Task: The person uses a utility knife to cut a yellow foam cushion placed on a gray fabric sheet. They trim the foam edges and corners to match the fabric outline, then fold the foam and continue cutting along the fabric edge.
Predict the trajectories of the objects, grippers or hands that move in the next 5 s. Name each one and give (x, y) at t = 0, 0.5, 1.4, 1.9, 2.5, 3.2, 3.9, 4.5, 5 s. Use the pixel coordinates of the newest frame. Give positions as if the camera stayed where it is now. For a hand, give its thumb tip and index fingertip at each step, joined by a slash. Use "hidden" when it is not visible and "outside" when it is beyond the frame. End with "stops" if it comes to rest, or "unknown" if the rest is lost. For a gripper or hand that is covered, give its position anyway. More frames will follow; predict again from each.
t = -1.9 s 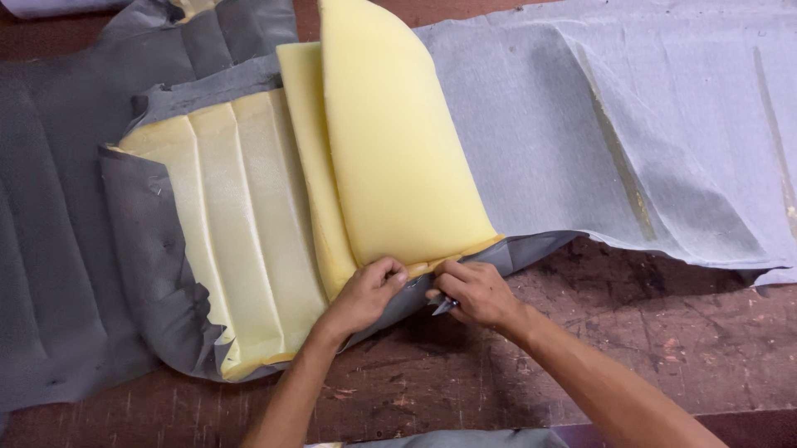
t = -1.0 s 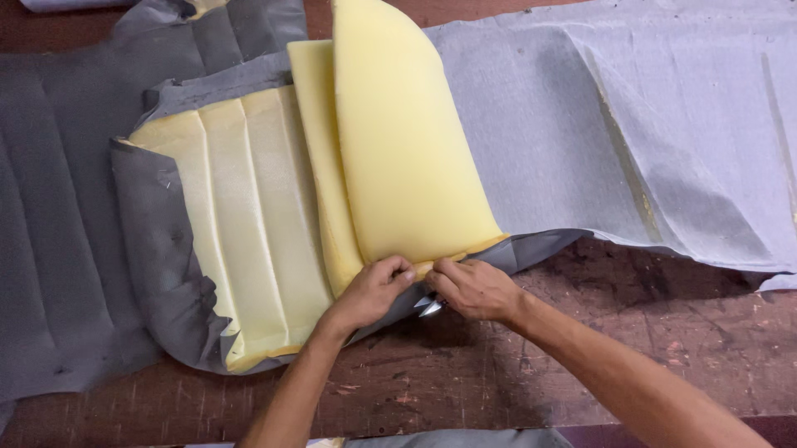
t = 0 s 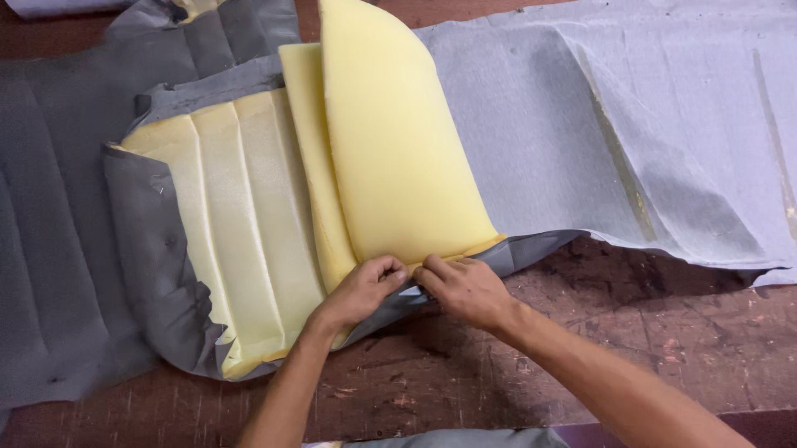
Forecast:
blue thread snips: (420, 291) (463, 308) (446, 295) (444, 296) (441, 289) (446, 299) (436, 302) stops
right hand: (436, 284)/(427, 275) (454, 325)/(470, 301) (431, 296)/(443, 290) (429, 296)/(442, 289) (428, 292)/(439, 287) (433, 299)/(436, 287) (428, 302)/(436, 295) stops

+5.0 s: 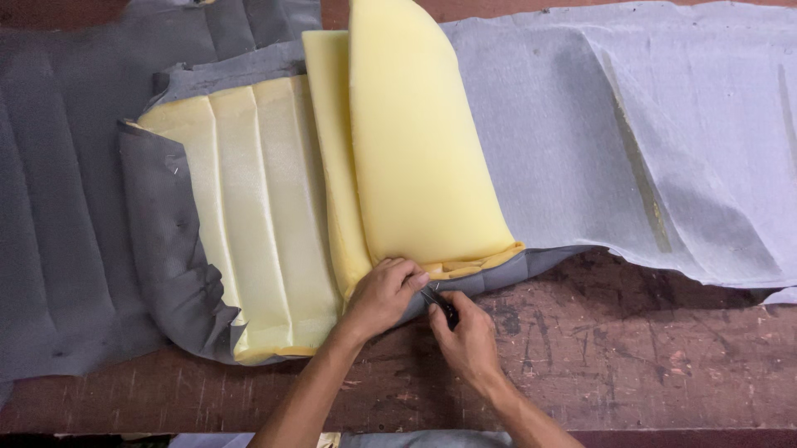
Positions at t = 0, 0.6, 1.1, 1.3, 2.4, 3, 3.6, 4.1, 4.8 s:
blue thread snips: (443, 307) (451, 317) (452, 317) (455, 321) (455, 310) (475, 322) (470, 342) (502, 340) (557, 302)
left hand: (426, 274)/(419, 278) (426, 276)/(417, 283) (424, 317)/(416, 302) (417, 300)/(414, 294) (425, 304)/(417, 294) (426, 306)/(416, 297) (423, 296)/(415, 290) (425, 290)/(416, 283) (426, 287)/(417, 284)
right hand: (433, 305)/(441, 297) (438, 317)/(442, 313) (437, 317)/(438, 313) (436, 319)/(438, 314) (446, 312)/(452, 305) (451, 316)/(456, 316) (453, 344)/(459, 335) (496, 347)/(502, 319) (415, 374)/(428, 318)

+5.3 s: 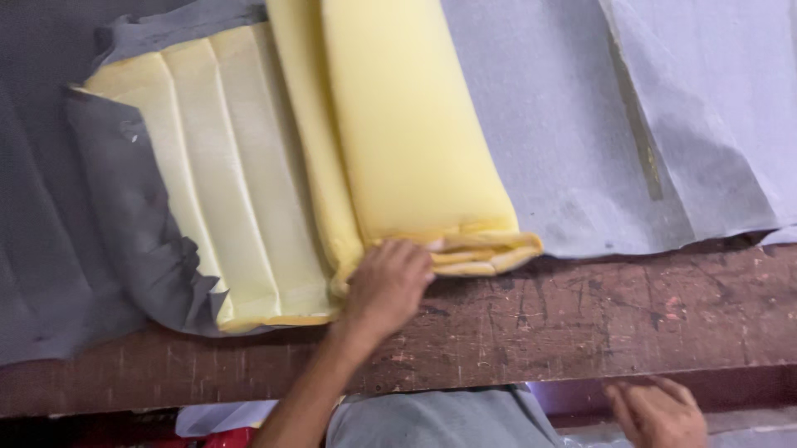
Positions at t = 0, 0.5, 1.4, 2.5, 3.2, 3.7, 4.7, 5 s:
blue thread snips: hidden hidden (416, 278) (395, 269) (396, 271) (397, 271) (392, 278) (414, 292)
yellow foam and gray fabric seat cover: (398, 137) (420, 150) (442, 120) (433, 120) (438, 122) (439, 117) (439, 121) (441, 125)
left hand: (438, 271)/(429, 261) (339, 327)/(328, 309) (388, 265)/(384, 263) (371, 239)/(374, 250) (373, 243)/(375, 254) (370, 241)/(377, 255) (375, 252)/(380, 267) (376, 253)/(379, 264)
right hand: (605, 391)/(612, 386) (539, 275)/(548, 250) (432, 280)/(406, 263) (394, 272)/(396, 271) (392, 272)/(395, 269) (391, 271)/(396, 267) (394, 284)/(394, 281) (407, 289)/(414, 284)

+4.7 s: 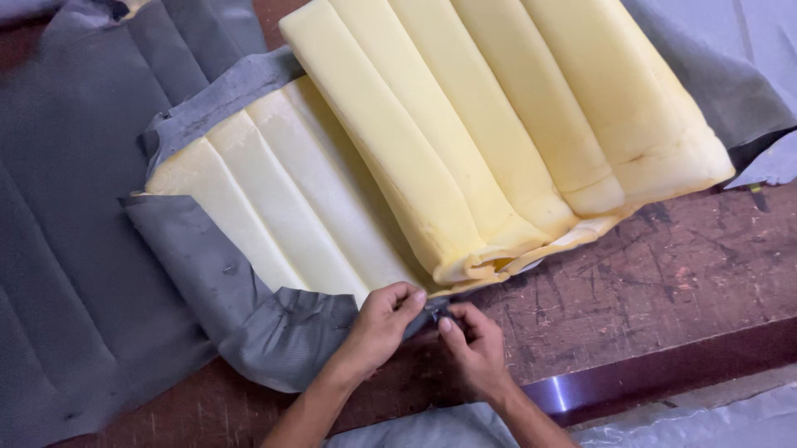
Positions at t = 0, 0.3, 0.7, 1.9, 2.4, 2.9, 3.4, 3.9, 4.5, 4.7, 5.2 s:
blue thread snips: (447, 317) (475, 328) (473, 330) (462, 326) (452, 311) (484, 327) (509, 329) stops
left hand: (423, 293)/(429, 307) (428, 295)/(429, 304) (428, 298)/(428, 303) (426, 298)/(426, 305) (428, 294)/(434, 305) (428, 294)/(427, 307) (431, 297)/(430, 304) (430, 295)/(428, 301) (428, 350)/(427, 332) (401, 343)/(403, 326) (335, 349)/(340, 340)
right hand: (445, 320)/(443, 317) (461, 324)/(465, 317) (456, 322)/(462, 313) (446, 320)/(451, 312) (445, 312)/(446, 308) (472, 322)/(477, 313) (449, 331)/(453, 306) (468, 335)/(470, 328) (495, 401)/(491, 384) (537, 395)/(530, 373) (378, 357)/(371, 320)

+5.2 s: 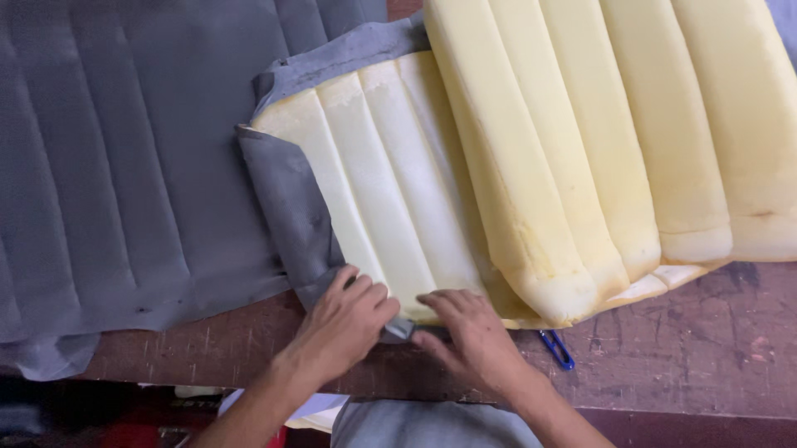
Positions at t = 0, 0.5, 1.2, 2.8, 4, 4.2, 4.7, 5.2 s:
blue thread snips: (558, 347) (558, 347) (571, 359) outside (721, 286) (718, 322) (689, 349) (685, 348)
yellow foam and gray fabric seat cover: (560, 174) (543, 165) (576, 176) (588, 213) (539, 207) (540, 206) (528, 189) (528, 179)
left hand: (381, 319)/(389, 311) (358, 383)/(364, 366) (405, 349)/(386, 316) (479, 295)/(466, 256) (665, 330)/(667, 322) (665, 336)/(668, 323) (654, 336)/(656, 328) (646, 332)/(649, 323)
right hand: (423, 337)/(425, 301) (410, 344)/(413, 333) (548, 360)/(558, 346) outside (720, 295)/(695, 292) (705, 325)/(703, 312) (679, 356)/(690, 326) (671, 356)/(684, 327)

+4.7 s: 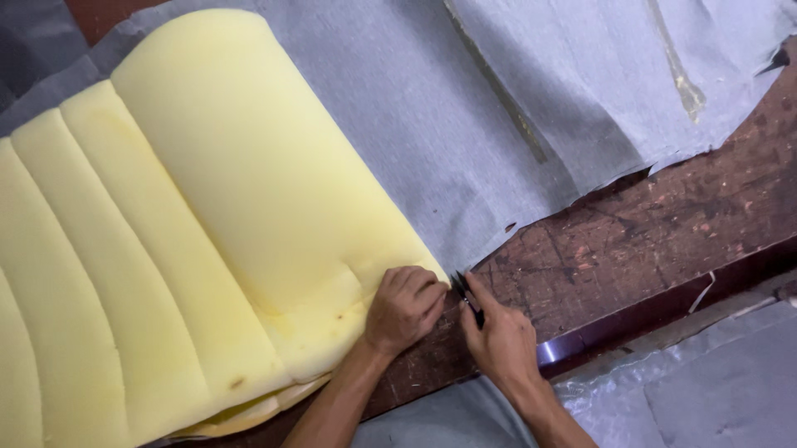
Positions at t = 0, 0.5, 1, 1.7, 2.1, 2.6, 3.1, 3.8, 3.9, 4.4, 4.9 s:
yellow foam and gray fabric seat cover: (249, 205) (251, 193) (254, 191) (252, 193) (248, 193) (250, 193) stops
left hand: (445, 292)/(442, 284) (442, 289)/(441, 280) (439, 290)/(439, 280) (438, 290)/(438, 280) (438, 289)/(436, 281) (437, 282)/(444, 267) (444, 278)/(441, 268) stops

